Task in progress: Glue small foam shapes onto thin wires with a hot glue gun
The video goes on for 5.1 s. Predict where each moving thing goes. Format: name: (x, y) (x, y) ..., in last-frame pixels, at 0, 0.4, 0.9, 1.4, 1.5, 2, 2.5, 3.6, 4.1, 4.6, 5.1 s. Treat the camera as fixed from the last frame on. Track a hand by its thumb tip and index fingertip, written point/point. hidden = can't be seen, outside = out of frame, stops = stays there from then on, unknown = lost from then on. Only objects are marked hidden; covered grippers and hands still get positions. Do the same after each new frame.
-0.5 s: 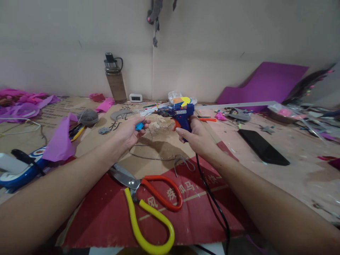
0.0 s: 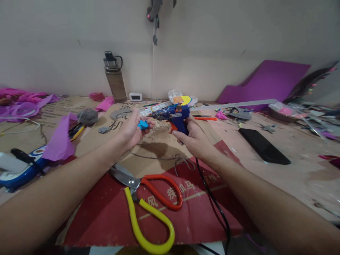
blue hot glue gun: (178, 114) (174, 117) (174, 117) (182, 112) (188, 112) (179, 126) hidden hidden hidden hidden hidden
small blue foam shape: (143, 125) (146, 126) (147, 127) (145, 127) (142, 126) (150, 128) (154, 130) (157, 127) stops
left hand: (136, 107)/(151, 116) (135, 104)/(156, 115) (137, 105)/(158, 116) (135, 106)/(152, 117) (133, 106)/(149, 117) (142, 105)/(157, 114) (153, 115)/(160, 115) (160, 126)/(159, 126) (163, 128)/(162, 127) (167, 128)/(163, 128) (166, 129)/(162, 129)

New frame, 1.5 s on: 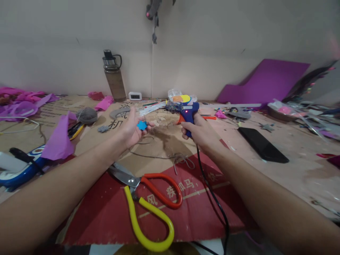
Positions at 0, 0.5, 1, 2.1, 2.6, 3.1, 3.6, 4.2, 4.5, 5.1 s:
blue hot glue gun: (187, 110) (178, 125) hidden hidden hidden hidden hidden hidden hidden hidden
small blue foam shape: (142, 125) (149, 127) (154, 129) (156, 126) (159, 128) (157, 127) (157, 127) (158, 128) (159, 129) (160, 130)
left hand: (132, 105)/(149, 116) (141, 104)/(156, 113) (153, 114)/(159, 114) (159, 125)/(159, 125) (162, 127)/(161, 126) (167, 127)/(162, 127) (165, 128)/(161, 128) stops
right hand: (179, 124)/(183, 120) (176, 122)/(179, 124) (159, 125)/(160, 127) (166, 124)/(164, 126) (167, 124)/(164, 128) stops

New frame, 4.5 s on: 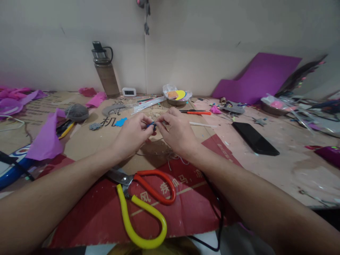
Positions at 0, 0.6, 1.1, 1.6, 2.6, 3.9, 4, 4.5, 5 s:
right hand: (158, 122)/(157, 126) (159, 122)/(157, 126) (159, 122)/(157, 126) (157, 123)/(156, 128) (154, 123)/(157, 121) (158, 119)/(162, 128) (158, 119)/(162, 128) (158, 118)/(164, 128) (156, 122)/(158, 119)

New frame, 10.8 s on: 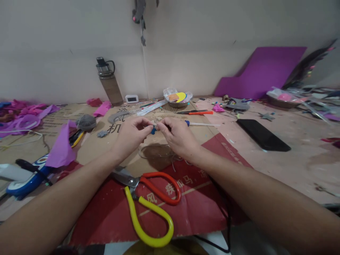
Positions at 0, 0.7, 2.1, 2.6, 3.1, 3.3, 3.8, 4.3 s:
blue hot glue gun: (186, 123) (186, 123) (186, 123) (186, 123) (186, 123) (186, 123) (177, 120) (174, 93)
small blue foam shape: (154, 130) (154, 131) (139, 115) (109, 94) (113, 106) (120, 107) (142, 120) (142, 123)
thin grey string: (168, 157) (169, 157) (141, 138) (139, 131) (170, 163) (162, 170) (159, 170) (161, 166)
left hand: (153, 127)/(153, 129) (154, 129)/(155, 130) (137, 112)/(137, 115) (102, 94)/(102, 95) (110, 105)/(109, 106) (117, 105)/(116, 105) (140, 118)/(140, 120) (141, 118)/(141, 122)
right hand: (157, 123)/(159, 132) (154, 125)/(157, 129) (145, 142)/(144, 149) (145, 131)/(141, 140) (161, 148)/(166, 163) (181, 118)/(188, 126) (179, 130)/(180, 131) (169, 116)/(173, 109)

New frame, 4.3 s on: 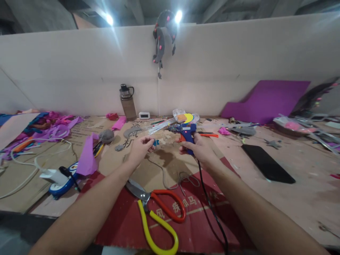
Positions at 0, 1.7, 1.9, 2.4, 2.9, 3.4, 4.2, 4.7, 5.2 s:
blue hot glue gun: (186, 130) (185, 138) (184, 139) (184, 139) (184, 140) (184, 140) stops
right hand: (180, 141)/(184, 134) (181, 150)/(180, 147) (179, 150)/(179, 144) (180, 151)/(179, 147) (180, 151)/(180, 148) (179, 151)/(181, 148) (179, 152)/(178, 143) stops

